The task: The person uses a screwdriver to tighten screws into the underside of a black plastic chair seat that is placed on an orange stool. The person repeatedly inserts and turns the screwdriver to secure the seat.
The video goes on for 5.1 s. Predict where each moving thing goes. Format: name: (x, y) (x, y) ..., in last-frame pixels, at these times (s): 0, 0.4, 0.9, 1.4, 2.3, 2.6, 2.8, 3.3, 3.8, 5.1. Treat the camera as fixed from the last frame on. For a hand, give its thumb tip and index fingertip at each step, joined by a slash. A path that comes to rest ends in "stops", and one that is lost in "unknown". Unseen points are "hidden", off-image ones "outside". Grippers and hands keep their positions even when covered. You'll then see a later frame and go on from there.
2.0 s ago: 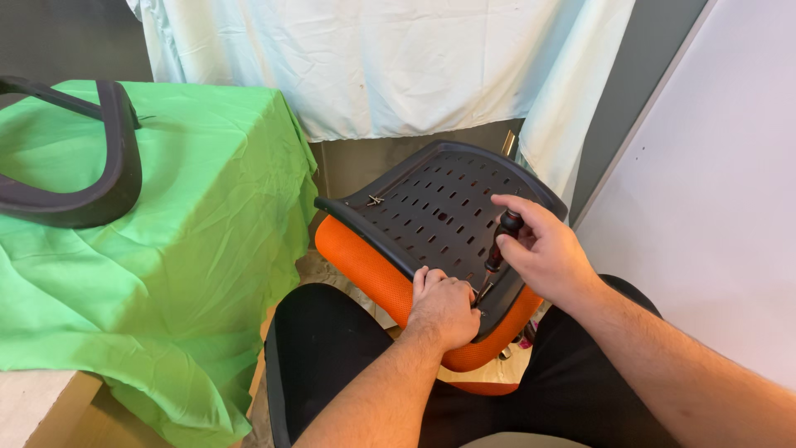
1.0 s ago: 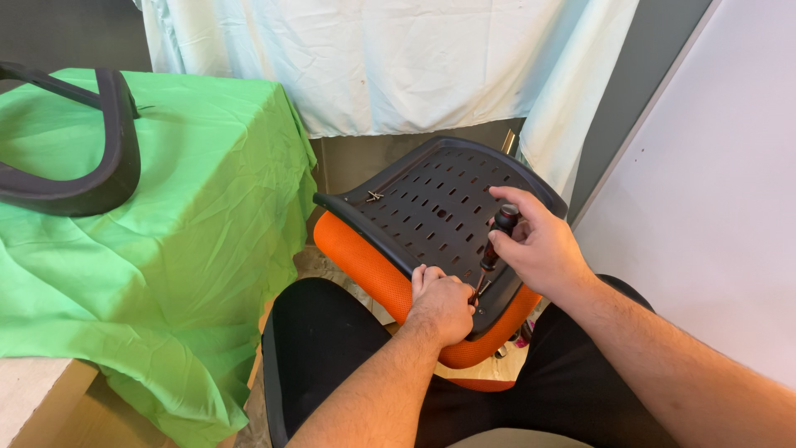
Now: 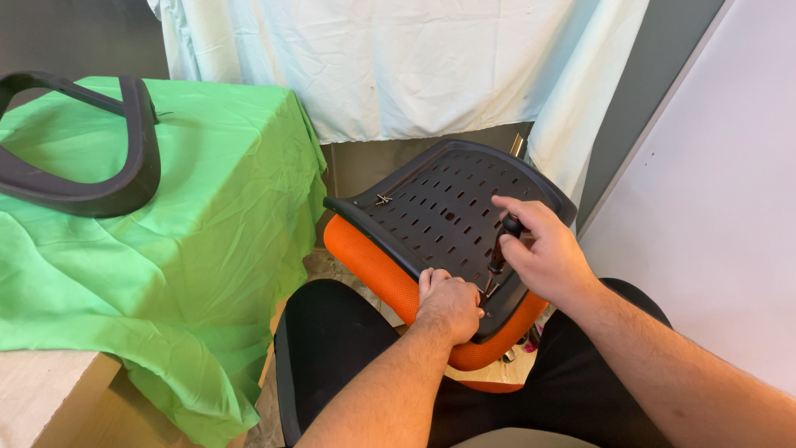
right hand: (502, 235)/(493, 196) (506, 235)/(491, 197) (500, 236)/(492, 199) (503, 245)/(494, 214) (510, 231)/(500, 190) (499, 241)/(496, 216) (505, 233)/(499, 203) (503, 244)/(497, 214) (510, 230)/(495, 195) (510, 233)/(507, 202)

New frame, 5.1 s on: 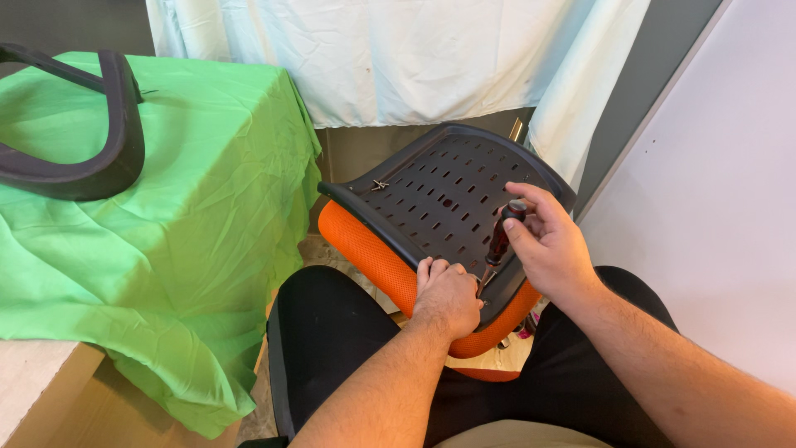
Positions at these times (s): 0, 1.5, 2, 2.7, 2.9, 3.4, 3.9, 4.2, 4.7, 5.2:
left hand: (480, 302)/(470, 293) (480, 304)/(466, 297) (469, 306)/(472, 301) (503, 255)/(495, 247) (499, 254)/(493, 247) (501, 264)/(490, 248) (502, 259)/(497, 246) (501, 257)/(497, 248) (492, 255)/(499, 247) (491, 254)/(497, 248)
right hand: (509, 223)/(507, 191) (506, 227)/(499, 196) (503, 228)/(494, 198) (510, 209)/(498, 186) (514, 208)/(510, 175) (514, 209)/(502, 191) (523, 201)/(506, 197) (525, 202)/(510, 198) (526, 202)/(501, 203) (528, 201)/(503, 200)

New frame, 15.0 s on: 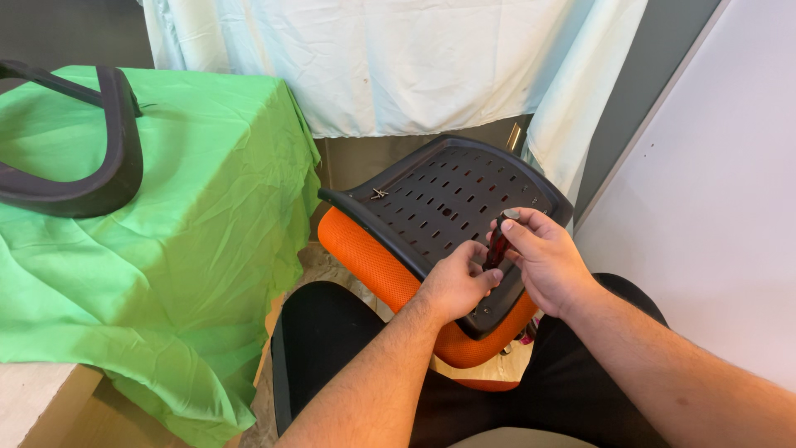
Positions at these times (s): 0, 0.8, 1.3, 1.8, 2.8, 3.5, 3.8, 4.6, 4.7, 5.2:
left hand: (496, 274)/(488, 261) (488, 265)/(494, 259) (492, 266)/(500, 264) (494, 276)/(491, 266) (492, 273)/(493, 268) (495, 274)/(491, 263) (492, 267)/(494, 257) (495, 260)/(491, 251) (495, 261)/(494, 246) (511, 269)/(492, 243)
right hand: (508, 219)/(501, 214) (526, 217)/(506, 205) (514, 221)/(499, 211) (503, 225)/(496, 216) (504, 229)/(501, 215) (505, 220)/(498, 210) (511, 219)/(498, 205) (513, 218)/(500, 204) (509, 219)/(498, 207) (499, 221)/(496, 209)

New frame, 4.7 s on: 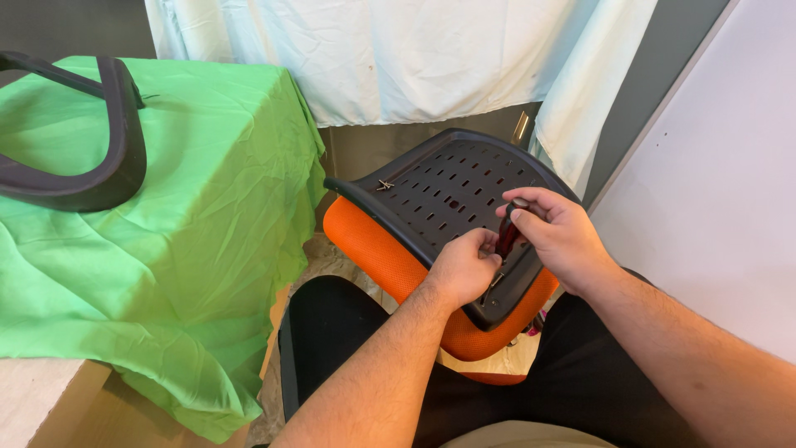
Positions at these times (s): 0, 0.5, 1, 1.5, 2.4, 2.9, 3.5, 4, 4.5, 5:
red and black screwdriver: (506, 238) (504, 243) (507, 242) (511, 239) (479, 228) (465, 238) (465, 242) (504, 245) (489, 225) (439, 221)
black perforated plastic chair seat: (456, 210) (456, 210) (456, 210) (456, 210) (460, 209) (466, 205) (468, 206) (462, 205) (462, 204) (473, 205)
left hand: (502, 256)/(501, 241) (518, 265)/(499, 239) (515, 258)/(504, 249) (510, 250)/(509, 242) (501, 244)/(479, 230) (486, 250)/(464, 244) (485, 250)/(466, 243) (525, 256)/(504, 247) (509, 229)/(497, 218) (455, 221)/(438, 214)
right hand: (517, 214)/(506, 201) (506, 216)/(503, 204) (505, 217)/(499, 206) (516, 213)/(500, 203) (527, 241)/(514, 236) (516, 280)/(505, 266) (515, 279)/(512, 273) (545, 274)/(537, 278) (542, 268)/(538, 260) (478, 259)/(474, 240)

